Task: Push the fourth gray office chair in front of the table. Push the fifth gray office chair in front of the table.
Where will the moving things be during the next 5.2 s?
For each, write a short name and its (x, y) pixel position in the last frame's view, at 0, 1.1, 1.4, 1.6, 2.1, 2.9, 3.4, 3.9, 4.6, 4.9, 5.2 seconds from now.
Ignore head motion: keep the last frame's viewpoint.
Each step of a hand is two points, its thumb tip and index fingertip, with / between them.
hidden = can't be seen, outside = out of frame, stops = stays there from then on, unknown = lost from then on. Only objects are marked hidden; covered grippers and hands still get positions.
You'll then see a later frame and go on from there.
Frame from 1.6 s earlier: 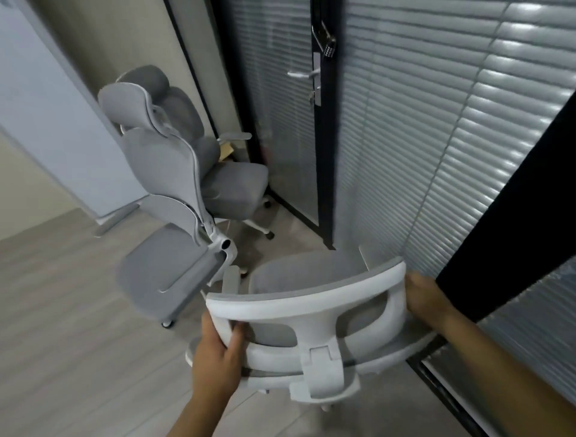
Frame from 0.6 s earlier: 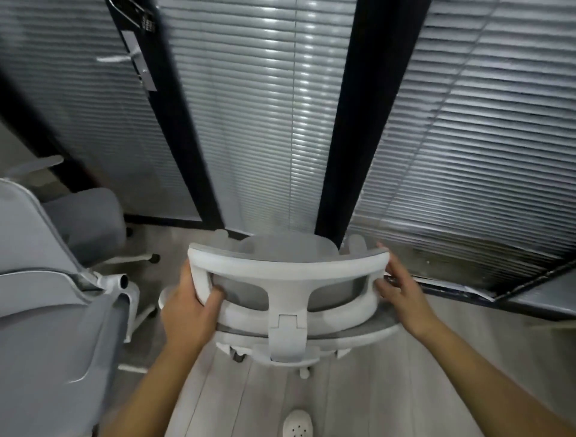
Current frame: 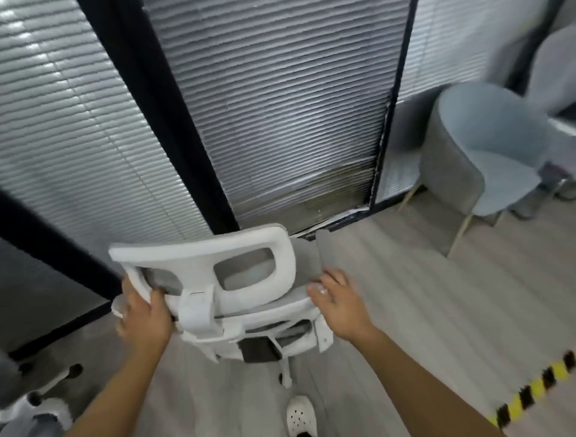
gray office chair with white frame: (243, 302) outside outside hidden hidden hidden hidden hidden hidden hidden hidden
left hand: (158, 288)/(139, 271) outside/(349, 390) outside outside outside unknown
right hand: (306, 286)/(308, 282) outside outside unknown

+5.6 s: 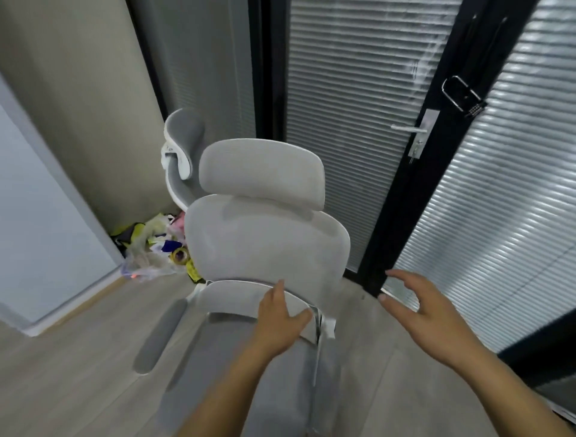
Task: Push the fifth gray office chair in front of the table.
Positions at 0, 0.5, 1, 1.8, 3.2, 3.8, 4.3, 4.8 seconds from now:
gray office chair with white frame: (256, 293) (247, 284) (238, 302) (213, 407) hidden hidden hidden hidden
left hand: (310, 307)/(279, 277) (354, 251)/(313, 239) (354, 241)/(314, 240) (339, 372)/(275, 350) unknown
right hand: (381, 295)/(383, 269) (301, 152)/(300, 127) (282, 176)/(258, 154) (232, 299)/(201, 261) unknown

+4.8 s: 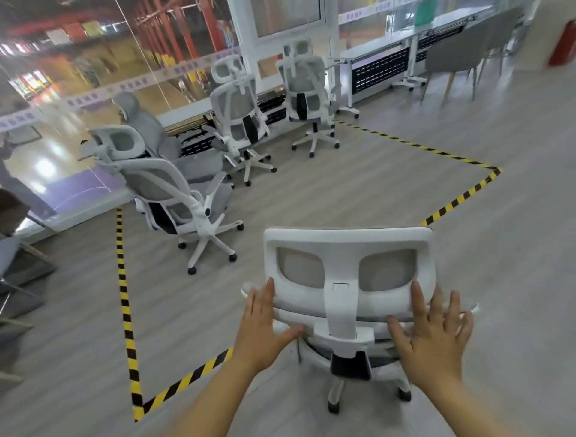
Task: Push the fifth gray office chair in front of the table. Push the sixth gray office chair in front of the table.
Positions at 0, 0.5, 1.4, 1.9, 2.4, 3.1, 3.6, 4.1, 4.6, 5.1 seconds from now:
gray office chair with white frame: (347, 311) (323, 183) hidden hidden hidden hidden hidden hidden hidden hidden
left hand: (304, 323)/(266, 276) (295, 193)/(271, 177) (413, 154)/(407, 149) outside outside outside unknown
right hand: (394, 316)/(413, 282) (350, 176)/(364, 157) (447, 144)/(455, 140) outside outside outside outside unknown

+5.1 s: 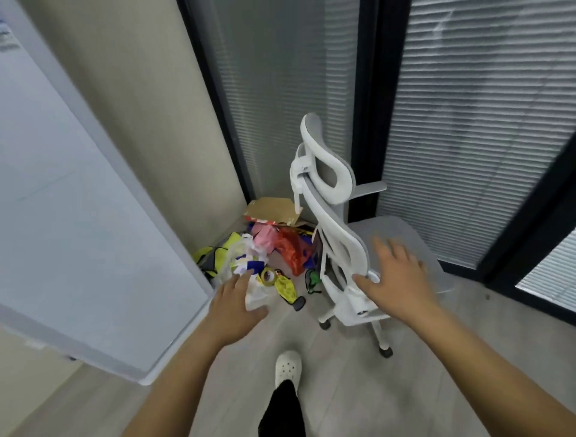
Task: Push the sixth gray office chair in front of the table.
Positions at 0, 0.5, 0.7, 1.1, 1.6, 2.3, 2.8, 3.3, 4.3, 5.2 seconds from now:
gray office chair with white frame: (351, 248) (347, 246) (351, 252) (377, 277) (451, 364) outside hidden hidden hidden hidden
left hand: (271, 303)/(252, 265) (296, 148)/(296, 108) (310, 150)/(322, 117) (354, 180)/(360, 155) (514, 315)/(517, 256) unknown
right hand: (353, 273)/(373, 235) (315, 152)/(321, 132) (325, 159)/(330, 138) (388, 198)/(400, 195) outside unknown

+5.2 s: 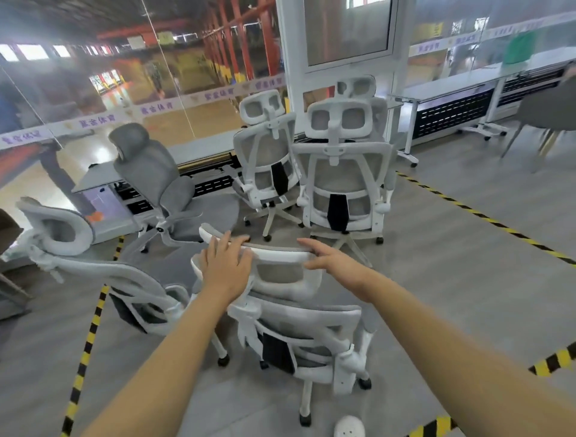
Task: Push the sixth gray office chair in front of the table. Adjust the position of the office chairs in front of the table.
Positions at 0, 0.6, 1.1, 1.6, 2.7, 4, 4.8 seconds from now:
gray office chair with white frame: (340, 185) (340, 185) (340, 185) (337, 185) (373, 186) (467, 198) (368, 316)
gray office chair with white frame: (292, 320) (290, 277) stops
left hand: (246, 248)/(246, 236) (389, 232)/(393, 223) (370, 160)/(356, 156) (347, 137)/(328, 134) (422, 135)/(403, 136) (558, 136)/(539, 134) (546, 118)/(524, 116)
right hand: (304, 265)/(297, 241) (440, 233)/(440, 227) (435, 161)/(435, 160) (374, 145)/(370, 141) (443, 142)/(433, 140) (573, 140)/(548, 138) (563, 104)/(552, 106)

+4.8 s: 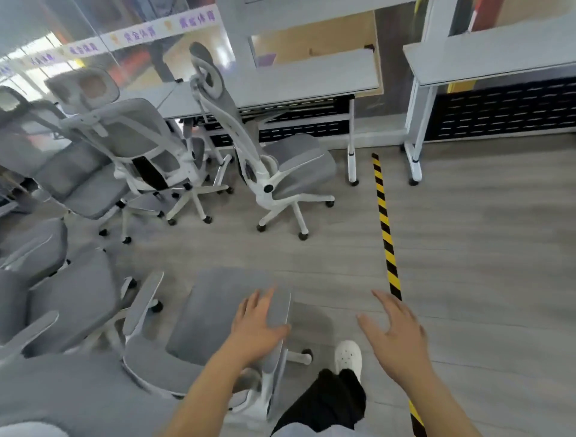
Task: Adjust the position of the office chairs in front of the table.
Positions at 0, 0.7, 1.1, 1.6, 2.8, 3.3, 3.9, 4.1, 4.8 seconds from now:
gray office chair with white frame: (265, 158) (265, 158) (265, 158) (258, 144) (262, 142) (271, 145) (277, 155) (279, 153) (294, 147)
left hand: (287, 323)/(274, 283) (307, 168)/(299, 147) (258, 154)/(247, 143) (204, 108)/(191, 92) (178, 63)/(175, 51) (194, 57)/(199, 54) (211, 79)/(210, 78) (215, 78)/(213, 73) (230, 73)/(226, 69)
right hand: (360, 312)/(371, 290) (357, 149)/(366, 139) (282, 117)/(287, 106) (187, 47)/(188, 29) (220, 66)/(212, 60) (231, 52)/(229, 54) (267, 67)/(282, 55) (271, 69)/(286, 53) (284, 68)/(305, 62)

